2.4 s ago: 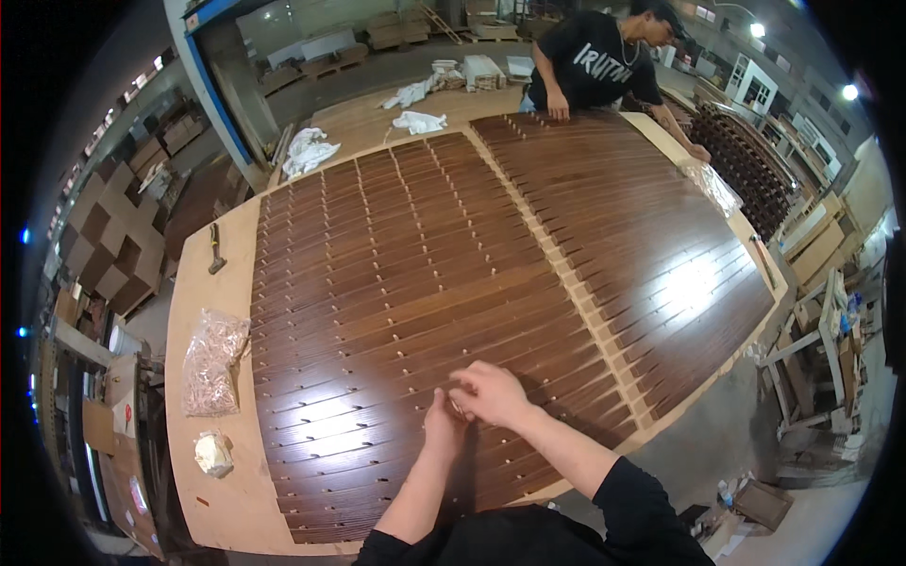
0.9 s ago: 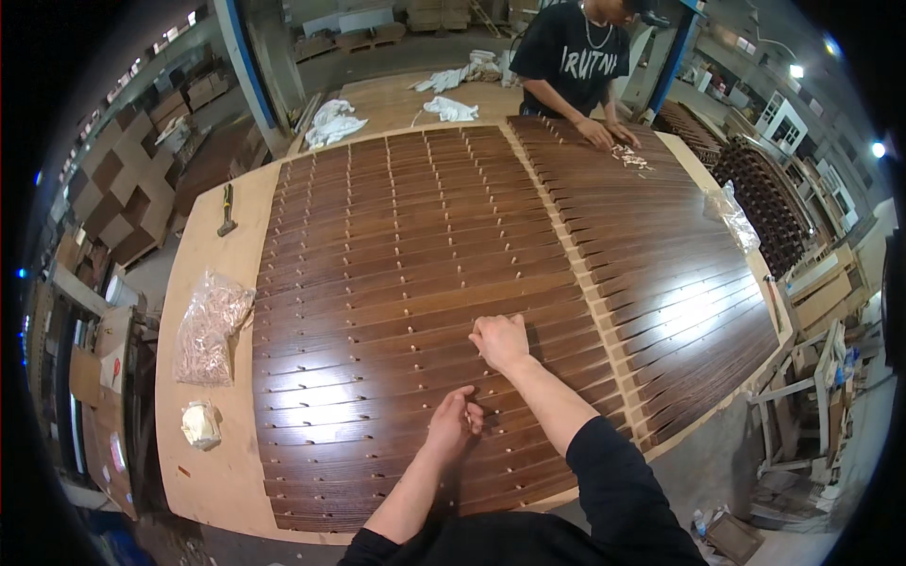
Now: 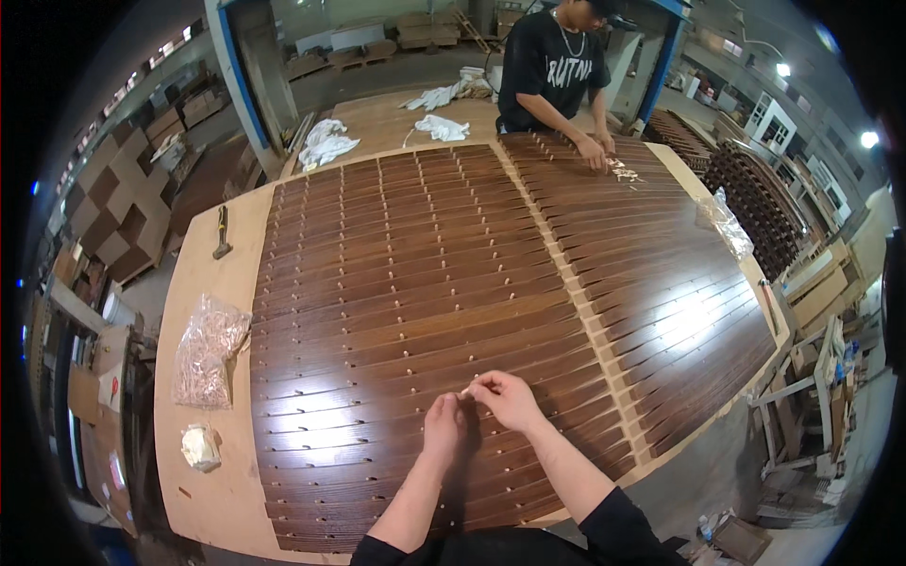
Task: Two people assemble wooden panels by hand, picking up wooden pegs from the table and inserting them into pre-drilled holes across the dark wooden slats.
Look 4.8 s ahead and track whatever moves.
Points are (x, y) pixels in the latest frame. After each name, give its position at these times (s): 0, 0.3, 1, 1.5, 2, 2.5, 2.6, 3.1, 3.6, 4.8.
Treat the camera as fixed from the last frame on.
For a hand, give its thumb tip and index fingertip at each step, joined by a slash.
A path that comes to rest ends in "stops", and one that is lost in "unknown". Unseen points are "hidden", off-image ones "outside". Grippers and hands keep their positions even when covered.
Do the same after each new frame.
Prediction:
handful of wooden pegs: (459, 408) (452, 415) (462, 413) (454, 410) (455, 414) (456, 413) (456, 411) (458, 412) (490, 436) (466, 443)
small wooden peg: (466, 391) (452, 395) (464, 342) (459, 346) (463, 352) (458, 328) (456, 327) hidden hidden hidden
small wooden peg: hidden hidden hidden hidden hidden hidden hidden hidden (513, 434) (495, 444)
left hand: (448, 394)/(462, 398) (445, 400)/(454, 401) (461, 402)/(466, 403) (443, 399)/(456, 411) (442, 396)/(460, 407) (449, 398)/(464, 408) (448, 396)/(464, 406) (449, 399)/(461, 397) (480, 430)/(487, 422) (469, 425)/(469, 425)
right hand: (474, 388)/(471, 388) (456, 395)/(455, 392) (465, 342)/(469, 338) (460, 359)/(464, 344) (464, 345)/(467, 344) (457, 329)/(465, 327) (456, 328)/(464, 326) (469, 422)/(465, 405) (509, 432)/(509, 426) (483, 452)/(485, 437)

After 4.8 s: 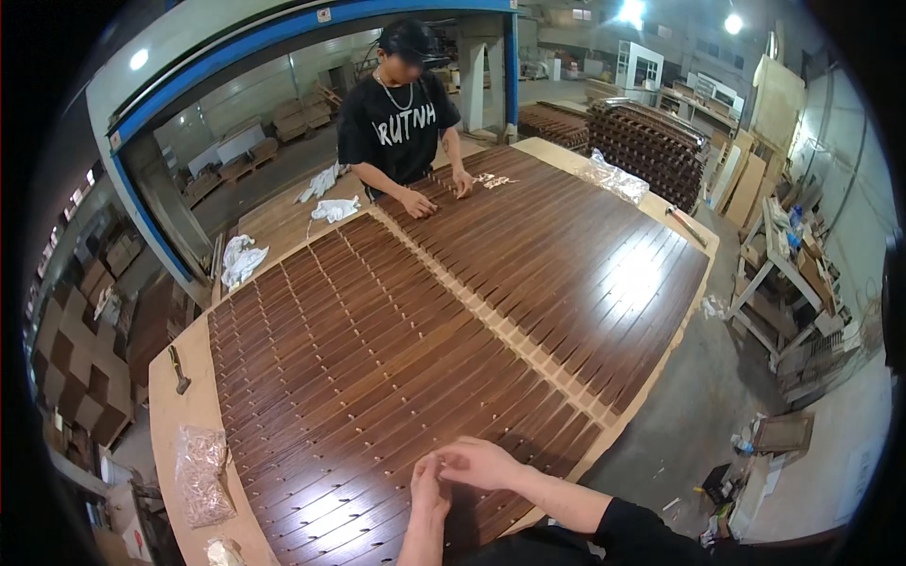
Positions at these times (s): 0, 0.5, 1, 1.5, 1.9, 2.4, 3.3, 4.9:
handful of wooden pegs: (437, 471) (455, 466) (448, 471) (450, 468) (445, 460) (452, 461) (440, 474) hidden
small wooden peg: (437, 457) (450, 433) (472, 389) (469, 391) (468, 396) (468, 396) hidden hidden
small wooden peg: hidden hidden hidden hidden (443, 457) (451, 434) (461, 384) hidden
left hand: (433, 456)/(433, 456) (442, 456)/(446, 452) (444, 461)/(442, 454) (437, 455)/(445, 450) (433, 451)/(443, 440) (444, 454)/(447, 441) (441, 465)/(436, 457) (436, 441)/(438, 435)
right hand: (445, 471)/(443, 458) (460, 426)/(462, 425) (477, 388)/(484, 385) (473, 392)/(479, 388) (452, 460)/(447, 443) (456, 432)/(455, 429) (462, 385)/(467, 379) (441, 450)/(436, 441)

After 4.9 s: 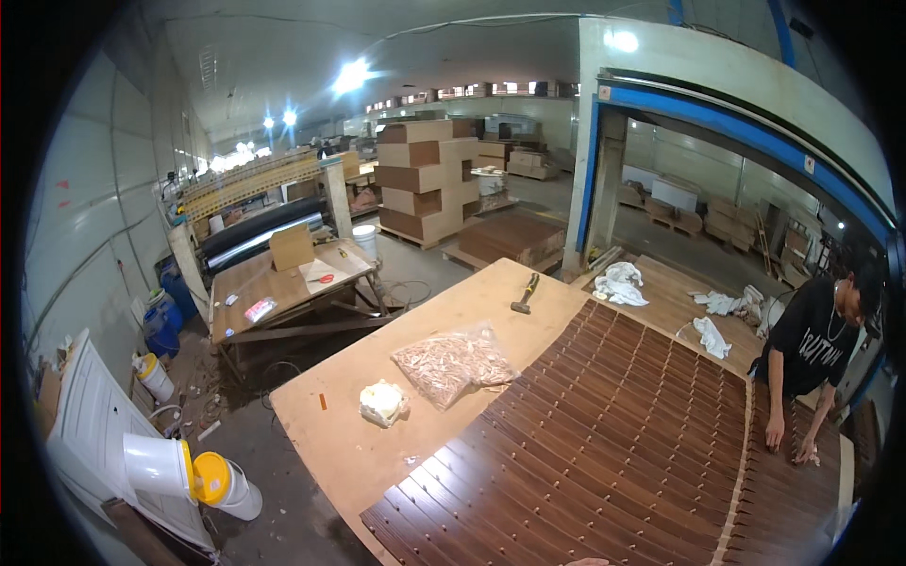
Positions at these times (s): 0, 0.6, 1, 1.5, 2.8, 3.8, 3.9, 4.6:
small wooden peg: hidden (669, 561) (672, 550) (669, 547) (677, 535) (685, 537) (675, 542) (668, 556)
left hand: (601, 565)/(607, 564) outside outside (576, 565)/outside outside/(618, 556) (608, 564)/(618, 553) (607, 564)/(617, 553) (603, 559)/(616, 546)
right hand: outside (673, 565)/(673, 565) (676, 549)/(679, 555) (669, 546)/(677, 544) (676, 534)/(680, 538) (685, 539)/(686, 539) (680, 541)/(681, 542) (677, 558)/(672, 556)

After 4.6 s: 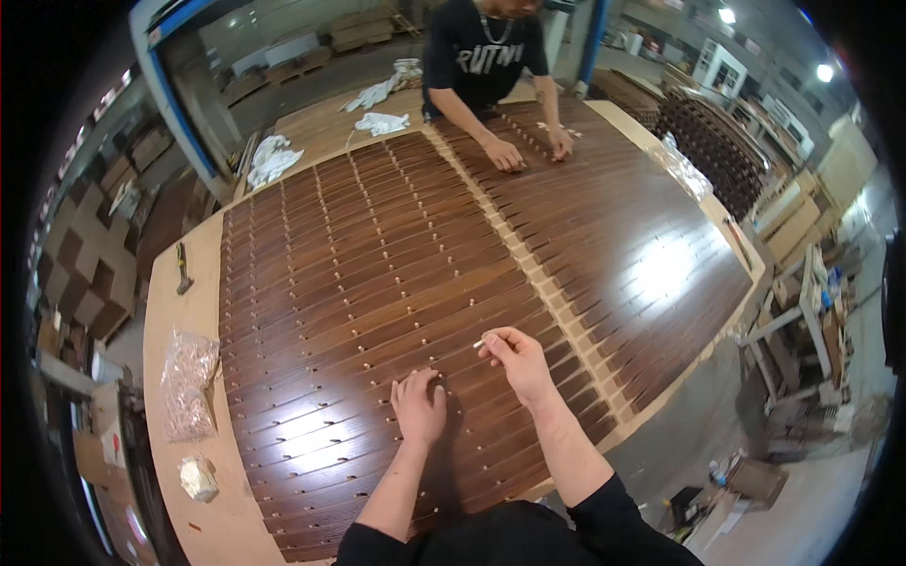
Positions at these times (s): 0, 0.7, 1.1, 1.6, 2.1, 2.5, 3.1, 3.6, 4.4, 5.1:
small wooden peg: (478, 344) (504, 401) (503, 401) (498, 407) (499, 316) (492, 318) (486, 298) (477, 300) (480, 297) (476, 320)
left hand: (438, 392)/(432, 373) (491, 441)/(498, 395) (472, 438)/(463, 394) (412, 429)/(384, 392) (251, 523)/(238, 527) (250, 528)/(240, 533) (254, 526)/(240, 521) (247, 524)/(241, 520) (449, 347)/(425, 317) (455, 354)/(462, 327)
right hand: (489, 338)/(483, 340) (513, 396)/(501, 400) (519, 394)/(507, 396) (507, 400)/(496, 400) (502, 312)/(505, 310) (493, 317)/(496, 315) (486, 299)/(488, 294) (478, 297)/(481, 296) (481, 302)/(485, 300) (475, 327)/(468, 327)

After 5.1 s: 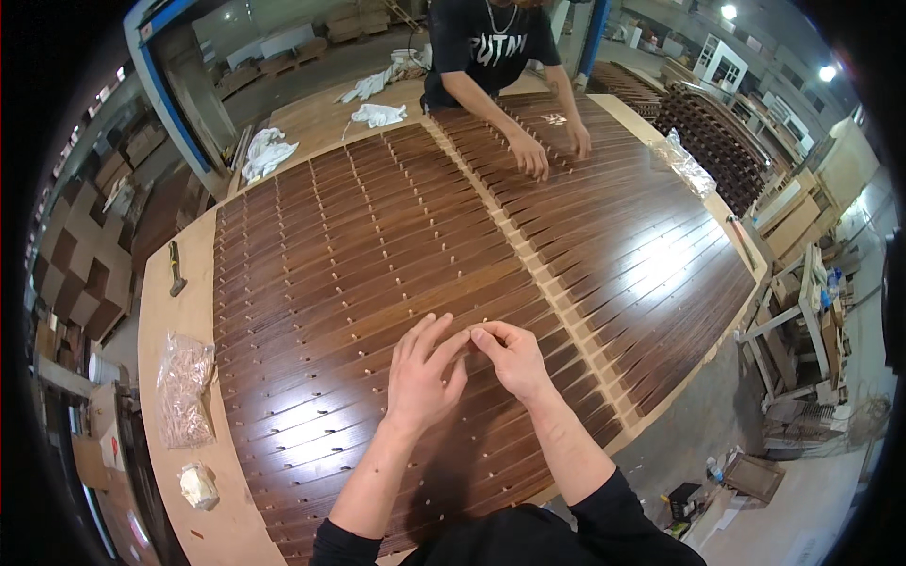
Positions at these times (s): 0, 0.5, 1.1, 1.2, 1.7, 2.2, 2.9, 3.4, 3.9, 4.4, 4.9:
small wooden peg: (477, 325) (508, 304) (491, 289) (499, 291) (516, 294) (501, 292) (470, 309) (482, 309) (485, 306) (479, 300) hidden
left hand: (456, 363)/(464, 335) (323, 415)/(308, 394) (241, 512)/(231, 515) (249, 501)/(239, 504) stops
right hand: (476, 333)/(469, 332) (511, 311)/(512, 309) (497, 293)/(490, 283) (504, 293)/(496, 288) (513, 297)/(513, 294) (498, 298)/(499, 292) (463, 312)/(468, 308) (483, 313)/(489, 305) (492, 304)/(493, 301) (484, 303)/(485, 300) (464, 401)/(464, 380)

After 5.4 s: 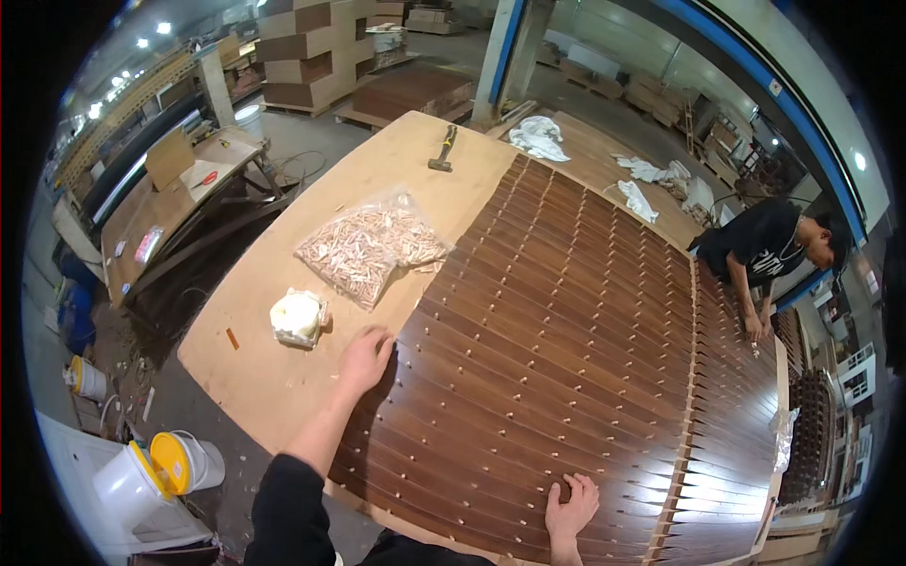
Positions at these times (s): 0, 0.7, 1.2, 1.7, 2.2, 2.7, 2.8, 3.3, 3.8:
small wooden peg: hidden (386, 283) (510, 476) (658, 432) (638, 404) (646, 411) hidden hidden hidden
left hand: (389, 342)/(389, 337) (395, 292)/(392, 293) (502, 470)/(502, 463) (490, 468)/(501, 448) (485, 473)/(495, 452) (491, 468)/(503, 450) stops
right hand: (557, 489)/(568, 480) (550, 491)/(561, 481) (514, 486)/(511, 479) (661, 434)/(660, 432) (636, 408)/(641, 406) (631, 425)/(639, 417) (634, 431)/(646, 422) (603, 390)/(615, 382) (607, 390)/(618, 382)

